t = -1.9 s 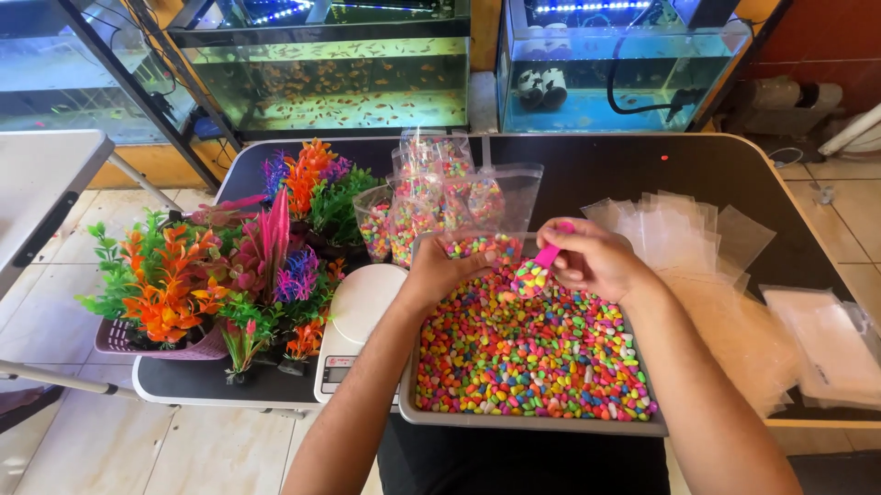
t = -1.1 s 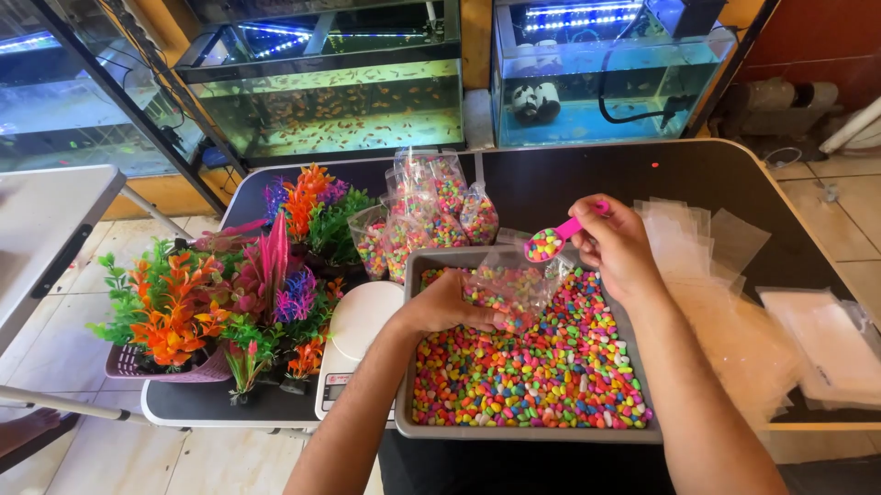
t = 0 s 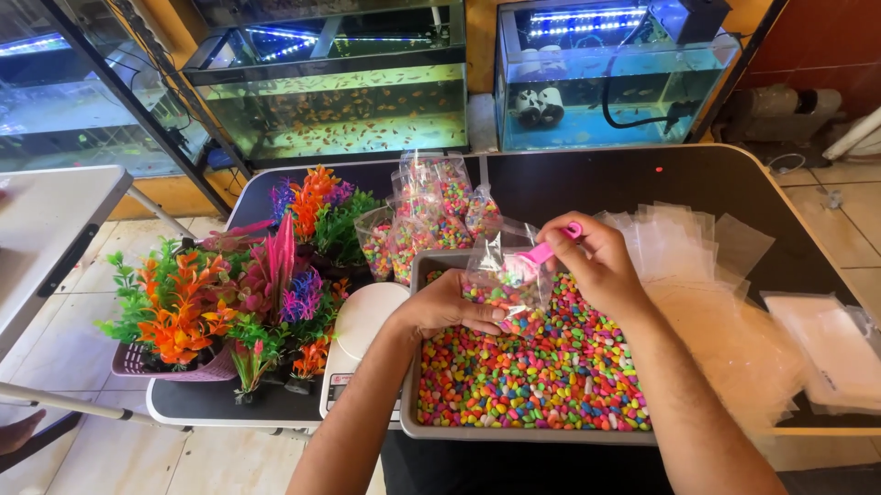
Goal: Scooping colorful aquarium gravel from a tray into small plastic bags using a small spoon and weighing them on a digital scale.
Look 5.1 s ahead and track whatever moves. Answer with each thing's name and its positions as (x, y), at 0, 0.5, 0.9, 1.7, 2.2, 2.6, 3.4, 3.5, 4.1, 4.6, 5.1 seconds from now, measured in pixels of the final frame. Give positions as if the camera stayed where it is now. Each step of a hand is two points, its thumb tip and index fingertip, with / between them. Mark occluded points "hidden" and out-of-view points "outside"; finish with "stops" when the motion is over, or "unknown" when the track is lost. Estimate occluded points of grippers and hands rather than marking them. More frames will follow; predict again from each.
small pink plastic spoon: (541, 253) (564, 223) (581, 240) (584, 244) (563, 260) (564, 257) (591, 268) (599, 283) (548, 314) (528, 320) (527, 234)
clear plastic bag of gravel: (508, 282) (504, 270) (493, 246) (518, 253) (499, 272) (496, 272) (488, 277) stops
left hand: (507, 316)/(517, 296) (503, 306)/(511, 286) (494, 281)/(494, 265) (486, 264)/(498, 274) (470, 247)/(485, 265) (468, 248)/(472, 246) (466, 244)/(466, 246) (466, 243)/(466, 245) (462, 240)/(462, 244) stops
right hand: (546, 235)/(535, 244) (569, 222)/(562, 220) (558, 236)/(554, 234) (540, 255)/(547, 264) (536, 272)/(534, 271) (533, 267)/(529, 256) (581, 231)/(575, 244) (587, 256)/(591, 271) (540, 294)/(542, 311) (522, 301)/(520, 312) (537, 207)/(524, 222)

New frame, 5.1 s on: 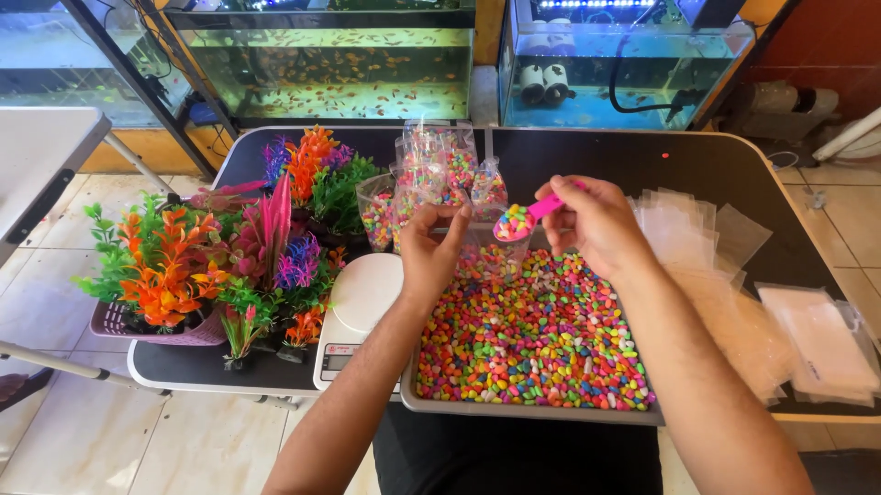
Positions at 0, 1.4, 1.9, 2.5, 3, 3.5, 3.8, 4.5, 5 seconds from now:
small pink plastic spoon: (538, 210) (508, 221) (574, 236) (531, 292) (520, 295) (540, 210) (532, 209) (535, 209) (522, 213)
right hand: (551, 183)/(536, 197) (518, 213)/(505, 212) (571, 205)/(563, 219) (526, 268)/(525, 280) (513, 278)/(518, 294) (563, 197)/(545, 196) (551, 199)/(536, 196) (551, 202)/(538, 197) (535, 219)/(520, 212)

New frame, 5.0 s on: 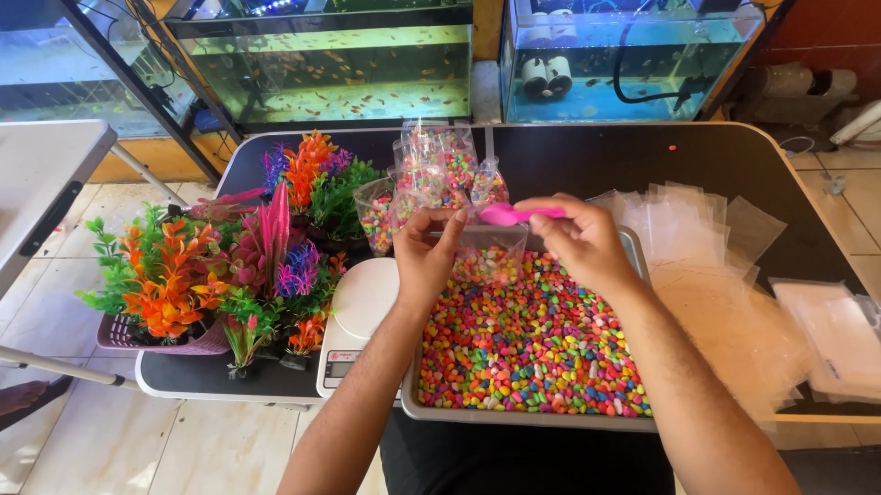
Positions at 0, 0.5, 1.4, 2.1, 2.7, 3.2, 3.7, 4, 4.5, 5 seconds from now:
small pink plastic spoon: (522, 214) (536, 263) (555, 233) (575, 231) (622, 231) (602, 222) (564, 259) (544, 249) (551, 245) (569, 252)
clear plastic bag of gravel: (489, 254) (490, 252) (500, 230) (496, 217) (509, 229) (503, 219) (469, 207) (494, 216) (495, 216) (472, 205)
left hand: (466, 213)/(460, 214) (462, 211)/(457, 212) (521, 272)/(512, 226) (506, 265)/(509, 237) (510, 265)/(511, 238) (496, 258)/(488, 254) (481, 235)/(480, 217) (498, 240)/(499, 226) (508, 261)/(501, 224) (485, 242)/(480, 223)
right hand: (535, 220)/(520, 213) (498, 287)/(505, 253) (525, 224)/(514, 239) (525, 238)/(525, 226) (558, 204)/(570, 171) (558, 201)/(560, 205) (528, 230)/(523, 238) (496, 264)/(513, 258) (505, 254)/(515, 255) (556, 229)/(532, 217)

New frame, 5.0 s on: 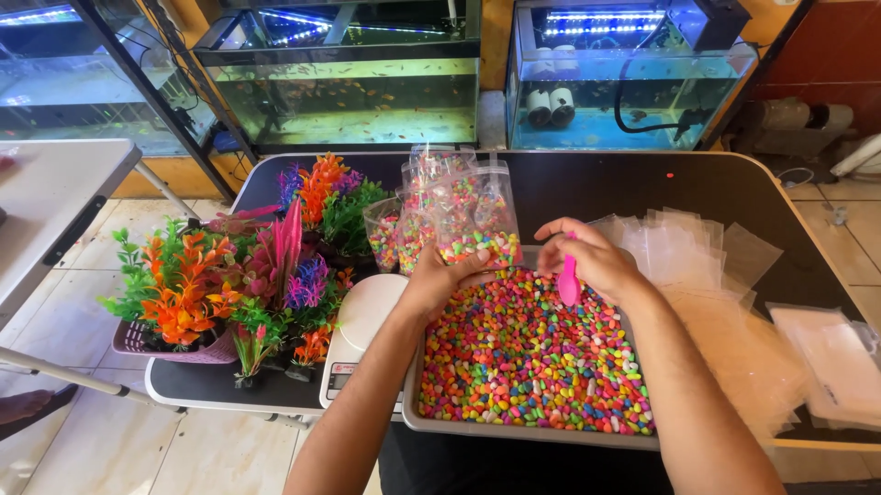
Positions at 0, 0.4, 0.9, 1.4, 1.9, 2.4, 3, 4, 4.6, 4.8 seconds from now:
small pink plastic spoon: (569, 271) (580, 292) (538, 268) (487, 292) (482, 347) (465, 379) (482, 314) (529, 313) (555, 279) (556, 278)
clear plastic bag of gravel: (476, 224) (460, 216) (456, 215) (456, 212) (457, 214) (461, 214) (465, 215) stops
left hand: (487, 259)/(483, 241) (476, 242)/(469, 227) (479, 241)/(472, 224) (477, 239)/(468, 226) (478, 242)/(470, 228) (483, 245)/(476, 230) stops
right hand: (556, 248)/(533, 237) (550, 234)/(542, 248) (542, 256)/(536, 253) (498, 288)/(493, 291) (475, 336)/(478, 347) (457, 369)/(461, 382) (483, 300)/(485, 312) (521, 299)/(528, 311) (551, 256)/(551, 270) (552, 261)/(549, 271)

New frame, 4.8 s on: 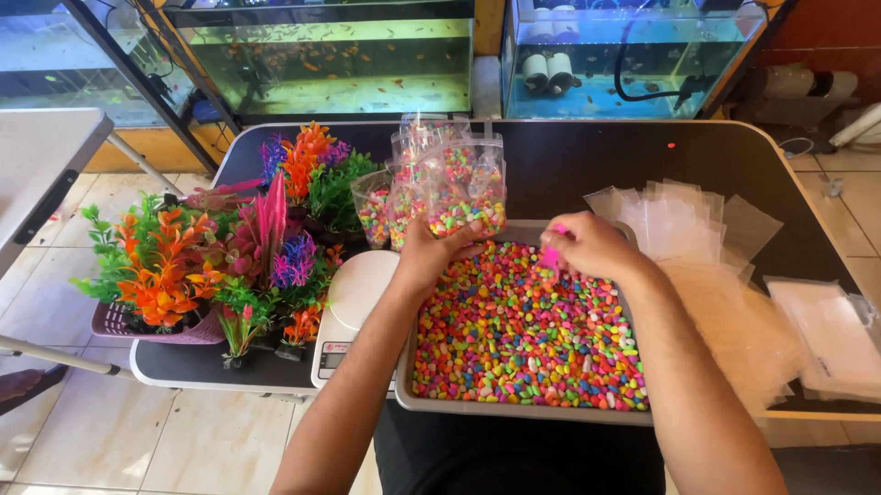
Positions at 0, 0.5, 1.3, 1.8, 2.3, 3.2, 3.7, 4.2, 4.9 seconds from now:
small pink plastic spoon: (552, 252) (519, 284) (566, 216) (558, 200) (564, 200) (623, 183) (539, 243) stops
clear plastic bag of gravel: (463, 191) (463, 191) (498, 222) (513, 247) (510, 240) (481, 207) (479, 207) (481, 206) (432, 185)
left hand: (482, 222)/(474, 208) (483, 222)/(475, 208) (507, 260)/(502, 239) (511, 283)/(516, 259) (511, 279)/(515, 254) (490, 249)/(491, 218) (490, 250)/(494, 235) (486, 244)/(498, 222) (468, 215)/(460, 205)
right hand: (549, 234)/(545, 244) (513, 268)/(513, 282) (583, 186)/(565, 198) (574, 174)/(557, 178) (581, 180)/(560, 183) (679, 164)/(643, 171) (492, 255)/(497, 234) (503, 244)/(499, 240) (532, 229)/(525, 235)

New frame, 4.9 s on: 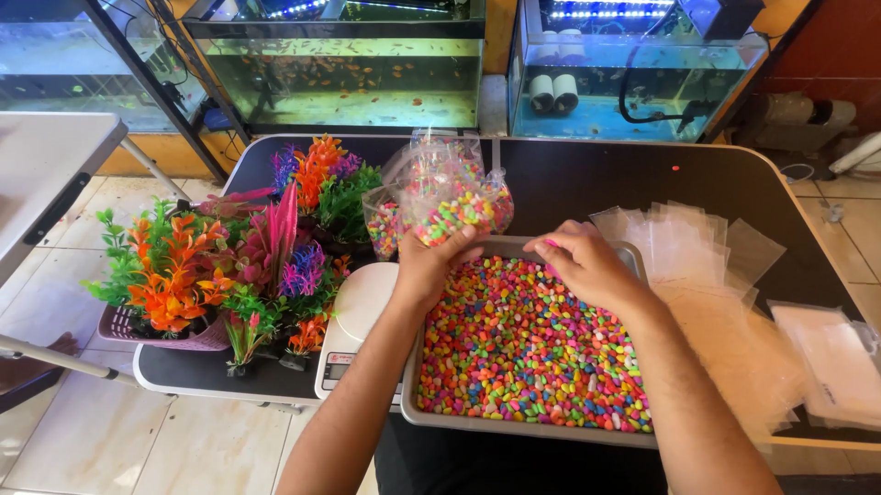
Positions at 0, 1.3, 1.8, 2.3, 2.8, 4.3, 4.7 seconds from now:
small pink plastic spoon: (549, 254) (519, 286) (475, 321) (534, 260) (565, 258) (588, 222) (579, 217)
clear plastic bag of gravel: (443, 201) (441, 199) (442, 200) (450, 202) (455, 204) (518, 258) (527, 269)
left hand: (478, 231)/(470, 221) (472, 226)/(461, 216) (475, 227)/(466, 220) (482, 231)/(471, 223) (488, 236)/(478, 226) (521, 287)/(519, 268) (526, 303)/(526, 282)
right hand: (541, 247)/(534, 252) (520, 278)/(522, 293) (479, 307)/(485, 323) (542, 248)/(538, 261) (557, 243)/(559, 264) (615, 194)/(590, 205) (610, 192)/(587, 200)

